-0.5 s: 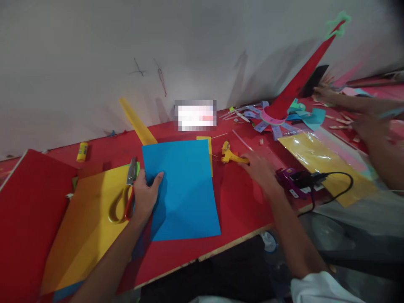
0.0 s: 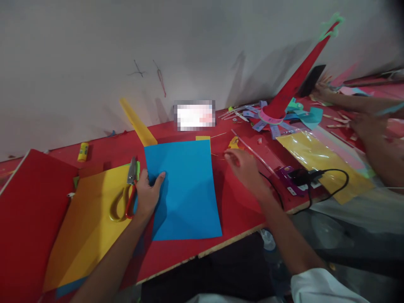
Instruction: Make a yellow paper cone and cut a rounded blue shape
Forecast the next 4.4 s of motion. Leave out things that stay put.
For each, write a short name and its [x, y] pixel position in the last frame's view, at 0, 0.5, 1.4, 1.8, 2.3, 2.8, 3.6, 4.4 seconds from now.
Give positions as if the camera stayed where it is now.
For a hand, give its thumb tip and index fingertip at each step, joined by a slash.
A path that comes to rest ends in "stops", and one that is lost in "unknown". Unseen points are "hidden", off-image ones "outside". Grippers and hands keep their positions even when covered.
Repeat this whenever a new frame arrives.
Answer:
blue paper sheet: [184, 189] [182, 184] [189, 186] [195, 175] [191, 163] [190, 163] [185, 178] [184, 189]
left hand: [163, 172]/[154, 179] [161, 171]/[154, 166] [150, 146]/[150, 138] [194, 178]/[200, 168] [222, 204]/[231, 199] [210, 197]/[221, 189] [189, 163]/[187, 164] [190, 163]/[189, 167]
right hand: [227, 156]/[224, 156] [195, 156]/[204, 159] [202, 152]/[211, 160] [212, 145]/[215, 152] [215, 145]/[217, 150] [213, 145]/[216, 151] [205, 155]/[203, 157] [196, 163]/[199, 167]

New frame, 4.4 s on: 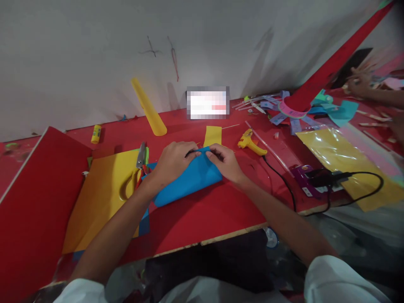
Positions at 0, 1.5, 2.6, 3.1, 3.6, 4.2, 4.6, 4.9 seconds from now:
blue paper sheet: [191, 178] [192, 181] [192, 180] [191, 180] [202, 160] stops
left hand: [199, 152]/[198, 156] [200, 153]/[200, 158] [200, 153]/[200, 157] [199, 153]/[200, 158] [190, 147]/[190, 149] [175, 148]/[174, 144] stops
right hand: [206, 152]/[207, 156] [207, 152]/[208, 157] [207, 152]/[208, 156] [207, 152]/[208, 156] [224, 136]/[226, 143] stops

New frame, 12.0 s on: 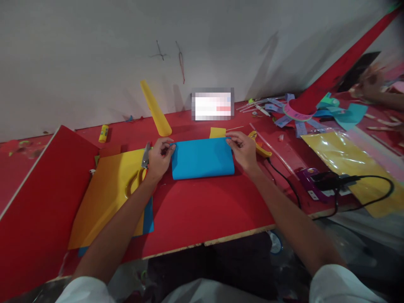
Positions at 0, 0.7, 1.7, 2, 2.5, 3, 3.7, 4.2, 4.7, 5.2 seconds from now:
right hand: [226, 139]/[225, 137] [225, 139]/[225, 137] [224, 140]/[224, 142] [224, 140]/[225, 141] [225, 140]/[225, 141] [224, 141]/[225, 143] [224, 141]/[225, 142] [223, 141]/[225, 143] [221, 142]/[223, 143] [219, 143]/[221, 146]

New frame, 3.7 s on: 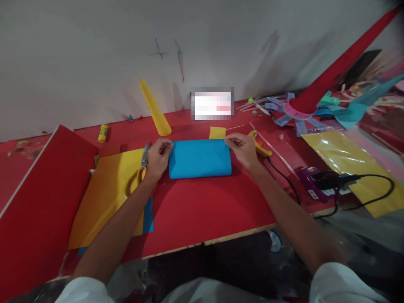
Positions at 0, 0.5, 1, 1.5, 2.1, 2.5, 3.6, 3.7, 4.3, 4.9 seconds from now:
left hand: [173, 144]/[171, 145] [171, 144]/[171, 144] [172, 144]/[171, 144] [173, 144]/[171, 145] [175, 145]/[173, 145] [175, 146]/[173, 145] [174, 146]/[172, 146] [174, 145]/[173, 146] [175, 146]/[172, 146] [176, 152]/[176, 152]
right hand: [224, 140]/[225, 142] [223, 140]/[225, 142] [221, 142]/[222, 142] [219, 142]/[220, 145] [221, 142]/[218, 140] [220, 143]/[218, 140] [222, 141]/[220, 141] [222, 141]/[221, 142] [221, 142]/[219, 144] [216, 150]/[219, 153]

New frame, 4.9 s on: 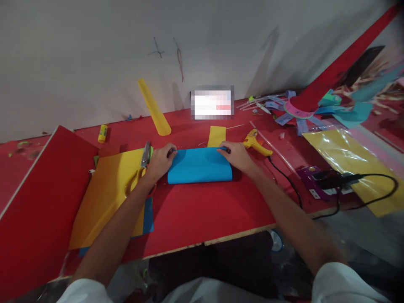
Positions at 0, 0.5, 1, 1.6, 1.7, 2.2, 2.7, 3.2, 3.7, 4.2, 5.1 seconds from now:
left hand: [176, 151]/[176, 152] [174, 157]/[173, 158] [174, 156]/[178, 154] [184, 163]/[187, 163] [186, 163]/[191, 165] [199, 180]/[193, 166] [200, 183]/[194, 167] [201, 185]/[193, 167] [197, 207]/[198, 184] [202, 208]/[199, 186] [180, 217]/[182, 197]
right hand: [216, 149]/[219, 153] [214, 151]/[215, 152] [215, 150]/[215, 148] [216, 151]/[215, 151] [216, 151]/[214, 151] [216, 150]/[212, 151] [200, 200]/[199, 173] [208, 218]/[202, 186] [213, 205]/[201, 185] [213, 203]/[201, 185] [173, 186]/[170, 170]

